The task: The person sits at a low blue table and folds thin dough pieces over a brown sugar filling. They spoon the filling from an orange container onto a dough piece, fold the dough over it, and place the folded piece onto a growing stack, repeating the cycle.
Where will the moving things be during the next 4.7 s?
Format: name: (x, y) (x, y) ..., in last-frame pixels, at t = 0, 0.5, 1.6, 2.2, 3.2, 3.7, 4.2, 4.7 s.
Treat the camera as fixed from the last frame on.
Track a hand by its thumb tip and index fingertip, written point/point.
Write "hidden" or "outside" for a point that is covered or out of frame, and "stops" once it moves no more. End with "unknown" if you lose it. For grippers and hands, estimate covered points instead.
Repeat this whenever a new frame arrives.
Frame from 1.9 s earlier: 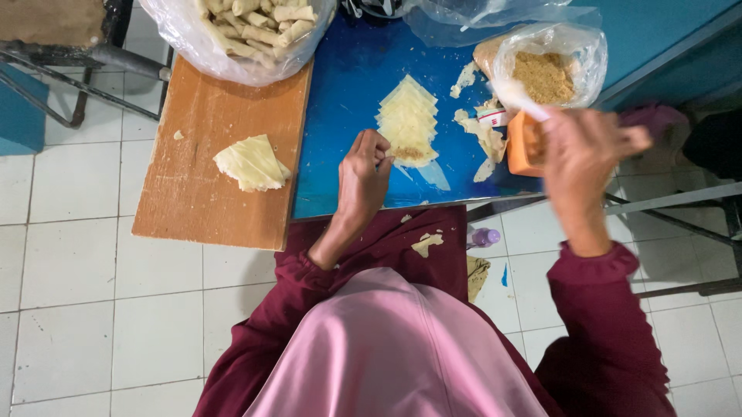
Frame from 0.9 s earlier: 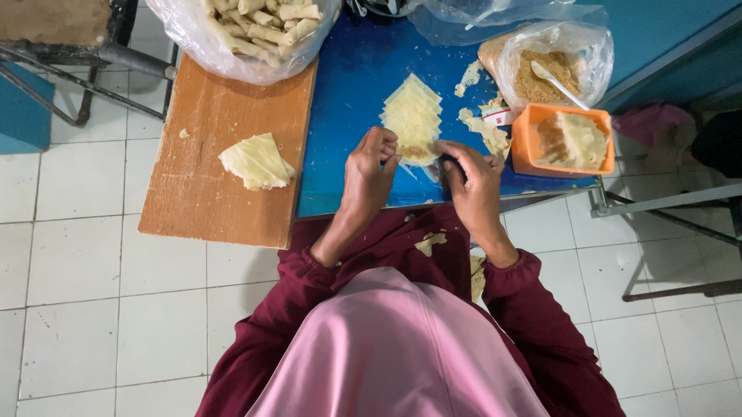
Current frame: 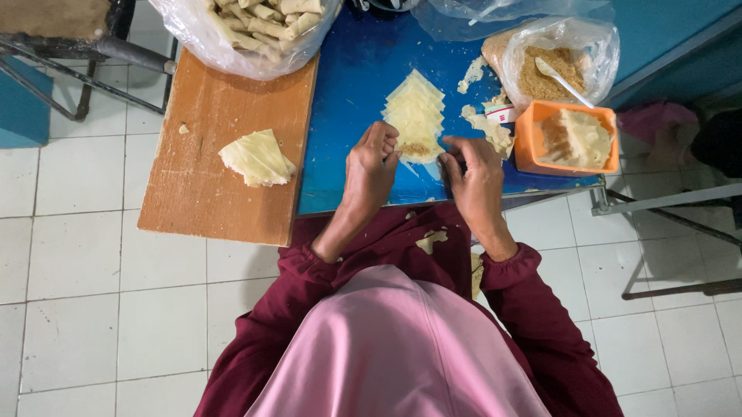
thin pale dough wrapper: (415, 136) (416, 136) (418, 134) (419, 133) (413, 122) (419, 105) hidden hidden
left hand: (397, 153)/(393, 138) (394, 152)/(395, 135) (406, 141)/(408, 139) (412, 145)/(408, 143) (405, 168)/(408, 143) (408, 167)/(411, 142) (411, 170)/(411, 144) (405, 171)/(405, 144)
right hand: (442, 155)/(446, 142) (443, 151)/(448, 149) (428, 141)/(430, 135) (420, 150)/(421, 141) (433, 130)/(415, 99) (421, 101)/(412, 69) (556, 4)/(557, 15) (571, 82)/(573, 80)

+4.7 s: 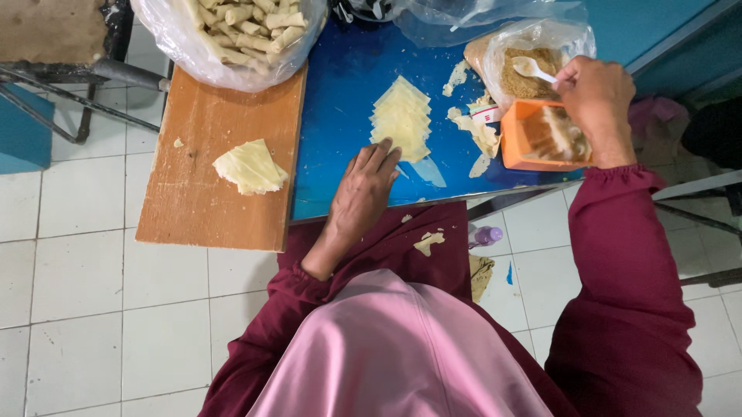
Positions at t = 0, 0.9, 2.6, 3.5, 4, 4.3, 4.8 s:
left hand: (398, 175)/(397, 149) (387, 159)/(384, 141) (382, 135)/(386, 116) (389, 135)/(397, 107) (406, 154)/(404, 131) (394, 135)/(398, 135) (389, 140)/(398, 134)
right hand: (557, 81)/(559, 80) (558, 82)/(552, 72) (464, 136)/(464, 132) (418, 161)/(418, 150) (423, 145)/(425, 142) (421, 137)/(423, 134) (415, 148)/(415, 138)

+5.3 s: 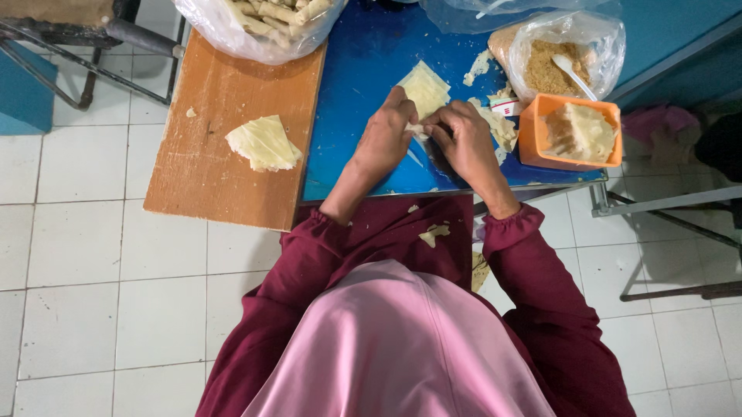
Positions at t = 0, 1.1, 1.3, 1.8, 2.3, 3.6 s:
left hand: (407, 133)/(409, 122) (389, 130)/(412, 124) (394, 126)/(410, 121) (387, 139)/(414, 122) (403, 128)/(407, 117) (412, 117)/(411, 116)

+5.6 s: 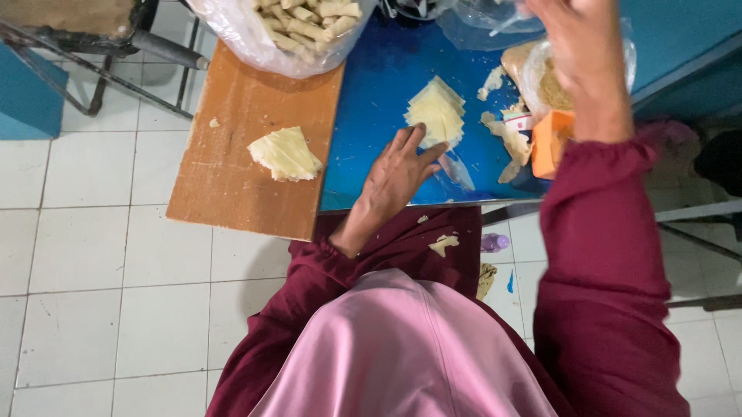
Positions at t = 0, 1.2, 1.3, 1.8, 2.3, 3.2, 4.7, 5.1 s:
white plastic spoon: hidden (586, 93) (591, 88) (455, 123) (454, 134) (592, 86) (563, 92) (563, 92)
left hand: (438, 171)/(447, 143) (431, 171)/(442, 147) (432, 171)/(442, 149) (406, 137)/(394, 122) (409, 129)/(405, 126) (422, 147)/(424, 123) (410, 151)/(421, 131) (421, 154)/(424, 133)
right hand: (545, 12)/(536, 7) (607, 92)/(601, 87) (611, 90)/(606, 83) (480, 124)/(475, 119) (475, 134)/(470, 134) (612, 93)/(611, 93) (456, 130)/(455, 123) (460, 135)/(456, 122)

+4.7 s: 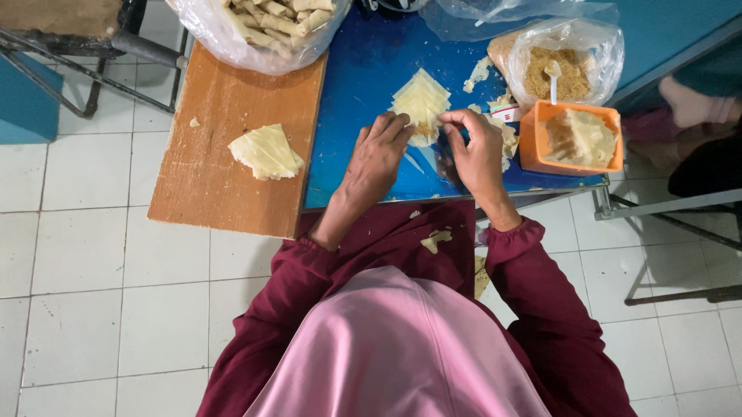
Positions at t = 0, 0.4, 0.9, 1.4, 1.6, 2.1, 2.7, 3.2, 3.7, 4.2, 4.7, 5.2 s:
left hand: (400, 146)/(411, 125) (411, 149)/(414, 127) (420, 150)/(425, 121) (432, 149)/(435, 122) (432, 150)/(435, 122) (420, 151)/(417, 120) (418, 150)/(416, 124) (407, 114)/(410, 113) (413, 119)/(410, 120) (414, 117)/(412, 113) (400, 115)/(407, 103) (409, 122)/(412, 110)
right hand: (446, 124)/(445, 116) (450, 129)/(445, 115) (445, 127)/(451, 125) (449, 122)/(453, 118) (449, 124)/(449, 113) (436, 142)/(435, 123) (432, 131)/(432, 127) (431, 121)/(429, 115) (422, 131)/(427, 123) (423, 121)/(425, 113) stops

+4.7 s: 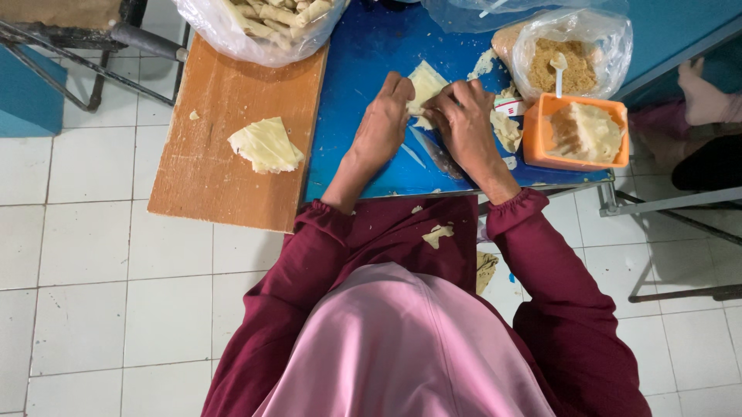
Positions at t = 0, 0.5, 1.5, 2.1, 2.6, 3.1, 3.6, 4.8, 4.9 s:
thin pale dough wrapper: (421, 105) (423, 105) (421, 105) (421, 106) (421, 106) (419, 107) (424, 106) (427, 88) (425, 89)
left hand: (402, 109)/(410, 96) (411, 116)/(414, 103) (395, 133)/(409, 107) (392, 138)/(408, 113) (390, 138)/(408, 111) (392, 136)/(407, 117) (408, 112)/(414, 104) (409, 134)/(414, 122) (412, 135)/(415, 121)
right hand: (424, 114)/(426, 107) (426, 115)/(427, 108) (427, 112)/(427, 105) (429, 113)/(425, 107) (429, 112)/(425, 107) (427, 111)/(426, 107) (429, 111)/(430, 106) (454, 77)/(425, 56) (453, 78)/(425, 63)

